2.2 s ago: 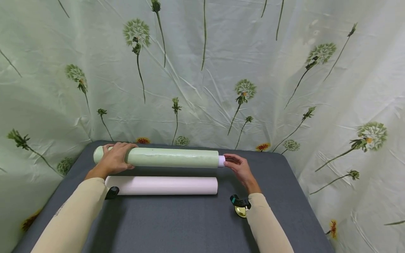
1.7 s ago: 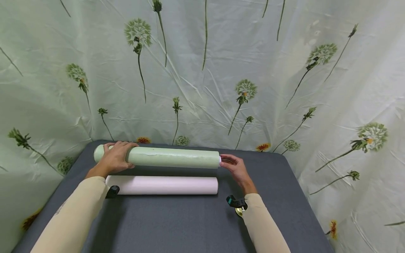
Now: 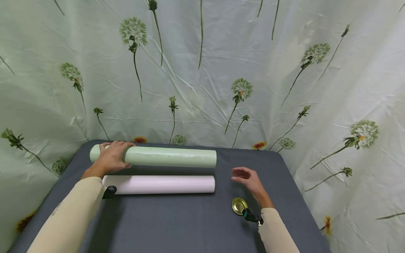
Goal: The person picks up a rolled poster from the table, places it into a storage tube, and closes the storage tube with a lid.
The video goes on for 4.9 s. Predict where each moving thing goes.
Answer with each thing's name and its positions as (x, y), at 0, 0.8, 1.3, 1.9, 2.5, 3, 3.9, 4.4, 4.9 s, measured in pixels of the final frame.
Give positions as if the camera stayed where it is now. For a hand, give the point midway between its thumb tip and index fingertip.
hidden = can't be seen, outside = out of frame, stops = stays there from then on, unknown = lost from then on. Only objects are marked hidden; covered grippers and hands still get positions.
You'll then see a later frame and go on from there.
round gold lid: (239, 206) (239, 205) (239, 205) (240, 202) (237, 198) (233, 192) (231, 184) (230, 178) (228, 173)
right hand: (231, 176) (236, 206) (235, 209) (235, 205) (233, 201) (229, 194) (228, 184) (226, 179) (225, 174)

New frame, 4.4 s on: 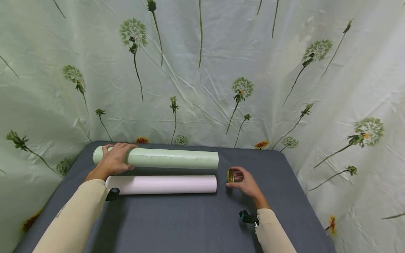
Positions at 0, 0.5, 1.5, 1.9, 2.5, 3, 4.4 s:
round gold lid: (230, 176) (229, 172) (225, 162) (223, 161) (221, 161) (221, 162) hidden
right hand: (227, 178) (226, 173) (224, 160) (222, 159) (219, 160) (219, 160) (223, 161)

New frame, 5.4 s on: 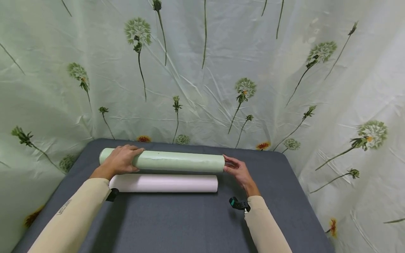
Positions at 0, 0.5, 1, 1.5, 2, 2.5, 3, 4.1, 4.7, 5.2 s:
light green storage tube: (162, 160) (162, 160) (161, 160) (161, 160) (161, 161) (162, 161) (162, 165) (157, 190) (156, 201) hidden
left hand: (138, 161) (138, 160) (137, 161) (137, 161) (137, 162) (138, 162) (138, 167) (133, 192) (134, 203) unknown
right hand: (221, 162) (222, 163) (219, 162) (210, 163) (202, 164) (199, 165) (201, 168) (199, 193) (197, 204) unknown

